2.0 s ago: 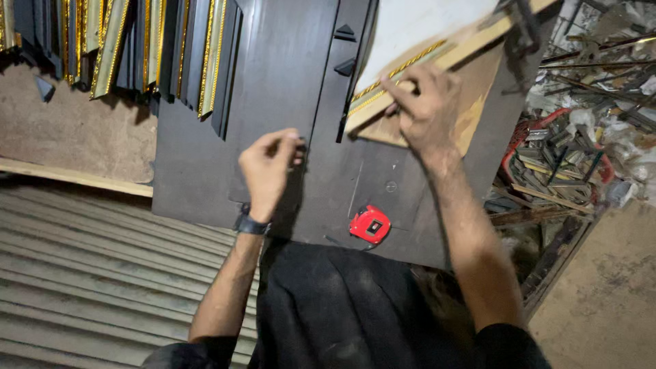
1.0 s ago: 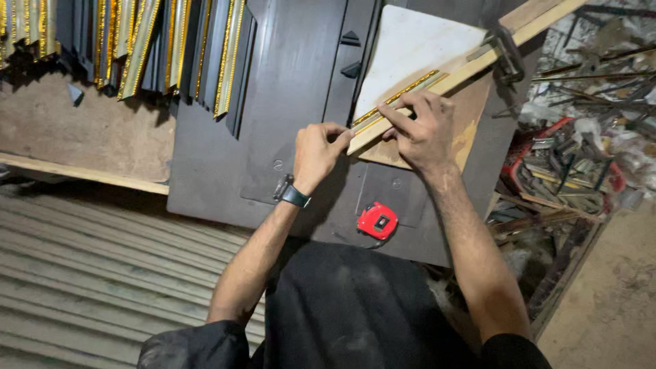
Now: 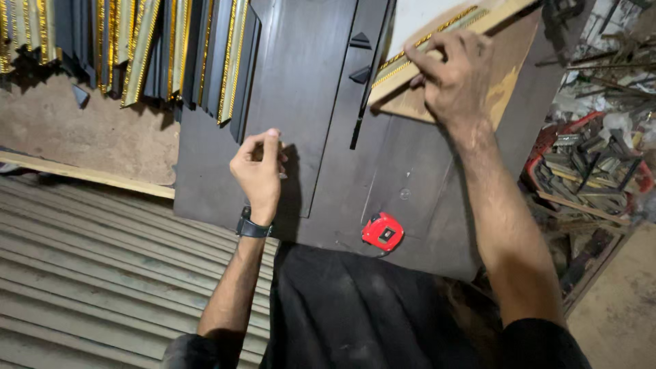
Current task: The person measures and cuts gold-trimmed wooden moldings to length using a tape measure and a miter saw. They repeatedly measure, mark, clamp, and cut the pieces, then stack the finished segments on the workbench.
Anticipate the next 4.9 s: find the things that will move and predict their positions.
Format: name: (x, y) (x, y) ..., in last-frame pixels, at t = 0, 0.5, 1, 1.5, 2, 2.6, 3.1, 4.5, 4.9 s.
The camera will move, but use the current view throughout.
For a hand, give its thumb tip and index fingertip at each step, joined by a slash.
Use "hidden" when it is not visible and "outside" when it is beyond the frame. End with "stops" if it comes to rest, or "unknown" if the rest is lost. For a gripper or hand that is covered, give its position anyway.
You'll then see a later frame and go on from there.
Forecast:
gold-trimmed molding strip: (425, 47) (420, 99) (413, 109) (420, 67) (408, 132) (252, 172) (357, 219) (294, 218) (317, 243)
red tape measure: (383, 233) (383, 233) (383, 233) (383, 233) (383, 233) (376, 227) (398, 231) (421, 270) (418, 291)
wooden miter sled with diagonal fence: (458, 43) (455, 93) (443, 106) (455, 60) (442, 118) (445, 113) stops
metal C-clamp: (559, 21) (558, 63) (542, 77) (555, 20) (541, 98) (539, 123) stops
left hand: (273, 129)/(278, 135) (359, 141)/(356, 135) (357, 143)/(357, 142) (283, 140)/(288, 134) (297, 167)/(299, 159) (261, 174)/(260, 157) (373, 228)/(366, 215) (243, 212)/(252, 172) (246, 232)/(260, 211)
right hand: (413, 75)/(412, 54) (409, 130)/(399, 109) (396, 141)/(394, 116) (409, 93)/(404, 73) (403, 156)/(408, 126) (358, 258)/(360, 222) (412, 222)/(386, 209) (397, 264)/(403, 250) (394, 276)/(402, 263)

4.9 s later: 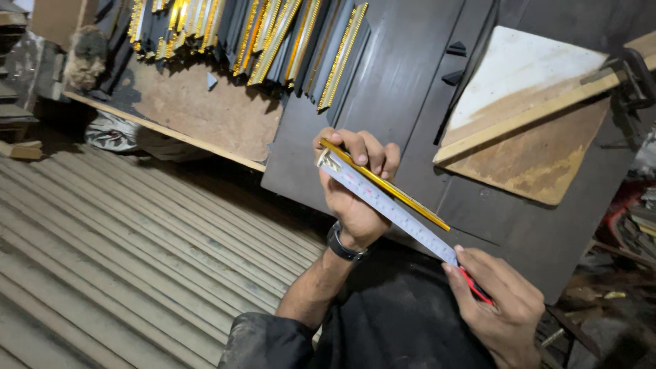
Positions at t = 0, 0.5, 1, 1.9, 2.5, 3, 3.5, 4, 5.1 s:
gold-trimmed molding strip: (386, 186) (368, 181) (361, 188) (342, 140) (484, 127) (485, 128) (489, 126) (487, 127) (469, 144)
red tape measure: (476, 287) (482, 286) (519, 277) (432, 239) (411, 232) stops
metal C-clamp: (634, 81) (634, 81) (634, 81) (634, 81) (634, 81) (632, 64) (641, 70) (632, 68) (619, 88)
left hand: (326, 162)/(341, 146) (304, 152)/(281, 133) (296, 156)/(270, 139) (342, 137)/(338, 133) (430, 137)/(426, 130) (429, 152)/(429, 154) (428, 151)/(427, 153) (426, 151)/(424, 155) (387, 152)/(386, 149)
right hand: (451, 264)/(461, 248) (454, 259)/(470, 246) (480, 255)/(495, 243) (406, 225)/(432, 232) (508, 135)/(501, 126) (463, 169)/(464, 133) (461, 157)/(462, 128) (463, 155)/(463, 130) (471, 161)/(474, 133)

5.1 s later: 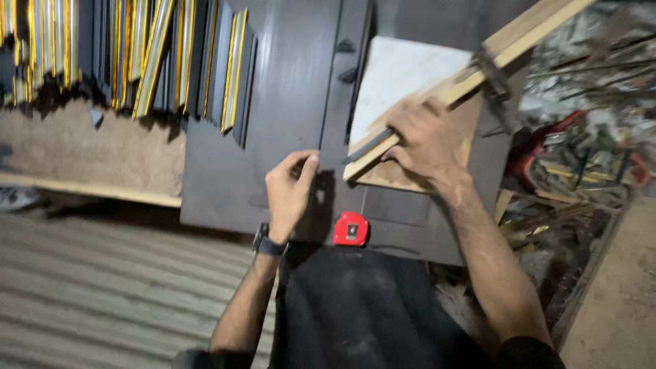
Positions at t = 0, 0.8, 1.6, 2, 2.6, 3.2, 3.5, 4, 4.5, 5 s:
gold-trimmed molding strip: (387, 134) (292, 178) (268, 156) (319, 196) (314, 201) (294, 197) (295, 197) (296, 197) (292, 198) (295, 189)
red tape measure: (351, 230) (354, 224) (422, 238) (421, 258) (410, 262) (428, 254) (432, 250) (434, 243) (433, 243) (424, 243)
wooden miter sled with diagonal fence: (418, 115) (433, 114) stops
left hand: (315, 156)/(314, 151) (309, 171)/(305, 174) (240, 146)/(263, 141) (244, 187)/(269, 172) (254, 191)/(252, 163) (221, 191)/(195, 177) (227, 185)/(195, 175) (214, 181)/(248, 185) (216, 180)/(244, 186) (219, 176)/(211, 163)
right hand: (393, 149)/(390, 124) (361, 227)/(346, 205) (400, 232)/(403, 216) (397, 248)/(401, 229) (386, 249)/(389, 228) (406, 242)/(412, 225) (407, 241)/(413, 225) (406, 245)/(410, 226) (407, 246)/(410, 225) (396, 235)/(401, 214)

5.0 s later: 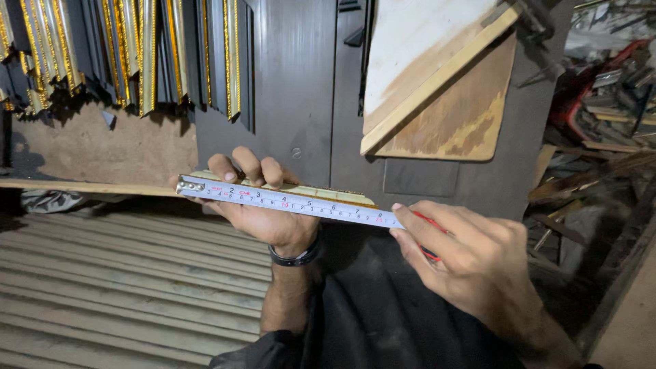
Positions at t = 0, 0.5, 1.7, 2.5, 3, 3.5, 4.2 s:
gold-trimmed molding strip: (285, 190) (258, 145) (401, 97) (400, 70) (393, 54) (398, 89) (398, 50)
red tape measure: (430, 238) (381, 216) (372, 220) stops
wooden miter sled with diagonal fence: (439, 79) (439, 79) (425, 87) (429, 56) (421, 34) (422, 82) (424, 34)
metal C-clamp: (535, 23) (535, 23) (520, 21) outside outside (521, 11) outside
left hand: (201, 187)/(188, 176) (249, 141)/(248, 134) (353, 139)/(351, 139) (323, 147)/(327, 145) (320, 137)/(321, 135) (348, 135)/(348, 134) (308, 137)/(311, 134)
right hand: (397, 232)/(399, 209) (353, 213)/(380, 208) (386, 138)/(374, 108) (395, 102)/(384, 83) (386, 77)/(379, 62) (387, 124)/(376, 100) (394, 83)/(383, 63)

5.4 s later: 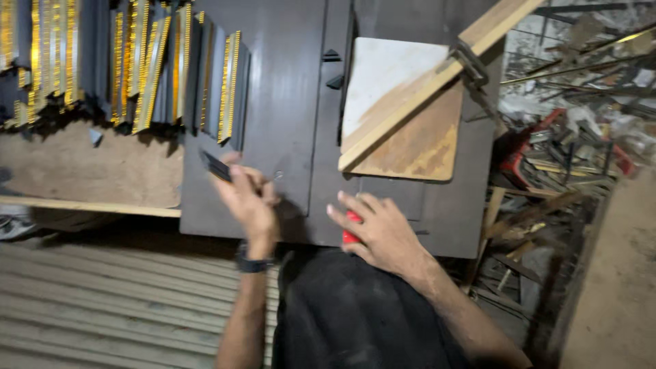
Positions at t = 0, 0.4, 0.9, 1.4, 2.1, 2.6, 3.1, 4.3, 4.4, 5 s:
gold-trimmed molding strip: (228, 173) (322, 193) (337, 200) (269, 167) (313, 197) (312, 196) (284, 200) (242, 194) (247, 192) (370, 130)
red tape measure: (353, 228) (380, 208) (377, 228) (422, 231) (435, 255) (423, 254) (425, 262) (379, 232) (349, 225) (341, 223)
left hand: (233, 164)/(238, 157) (334, 198)/(331, 194) (365, 211)/(358, 209) (234, 147)/(258, 147) (235, 188)/(233, 178) (241, 181)/(233, 166) (205, 190)/(198, 180) (233, 158)/(215, 166) (233, 164)/(223, 170) (326, 143)/(324, 139)
right hand: (348, 248)/(333, 210) (354, 226)/(376, 198) (376, 222)/(361, 195) (398, 227)/(404, 212) (404, 243)/(413, 227) (393, 239)/(402, 226) (398, 240)/(407, 228) (359, 222)/(377, 220) (326, 222)/(345, 217) (383, 130)/(376, 124)

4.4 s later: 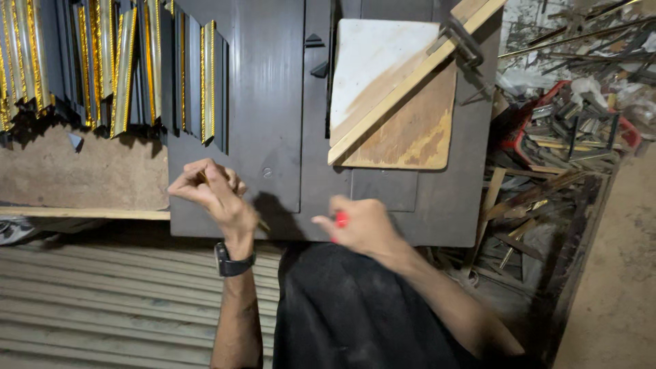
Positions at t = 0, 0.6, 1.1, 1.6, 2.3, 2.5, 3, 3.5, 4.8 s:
gold-trimmed molding strip: (228, 197) (355, 123) (365, 118) (373, 63) (367, 106) (373, 123) (368, 128) (368, 136) (372, 136)
wooden miter sled with diagonal fence: (393, 94) (393, 94) (385, 100) (396, 49) (389, 90) (396, 113) (394, 127) stops
metal C-clamp: (462, 43) (462, 43) (459, 56) (473, 5) (457, 44) (461, 75) (450, 84) (445, 90) (444, 100)
left hand: (209, 169)/(201, 176) (308, 140)/(307, 135) (321, 151)/(321, 147) (272, 159)/(274, 154) (312, 170)/(310, 160) (357, 170)/(343, 139) (354, 171)/(341, 144) (356, 174)/(342, 148) (358, 175)/(346, 146)
right hand: (315, 221)/(335, 215) (369, 122)/(361, 115) (366, 140)/(354, 118) (371, 88)/(364, 67) (373, 126)/(353, 107) (372, 152)/(350, 134) (476, 131)/(482, 121) (475, 119)/(473, 117) (465, 123)/(480, 124)

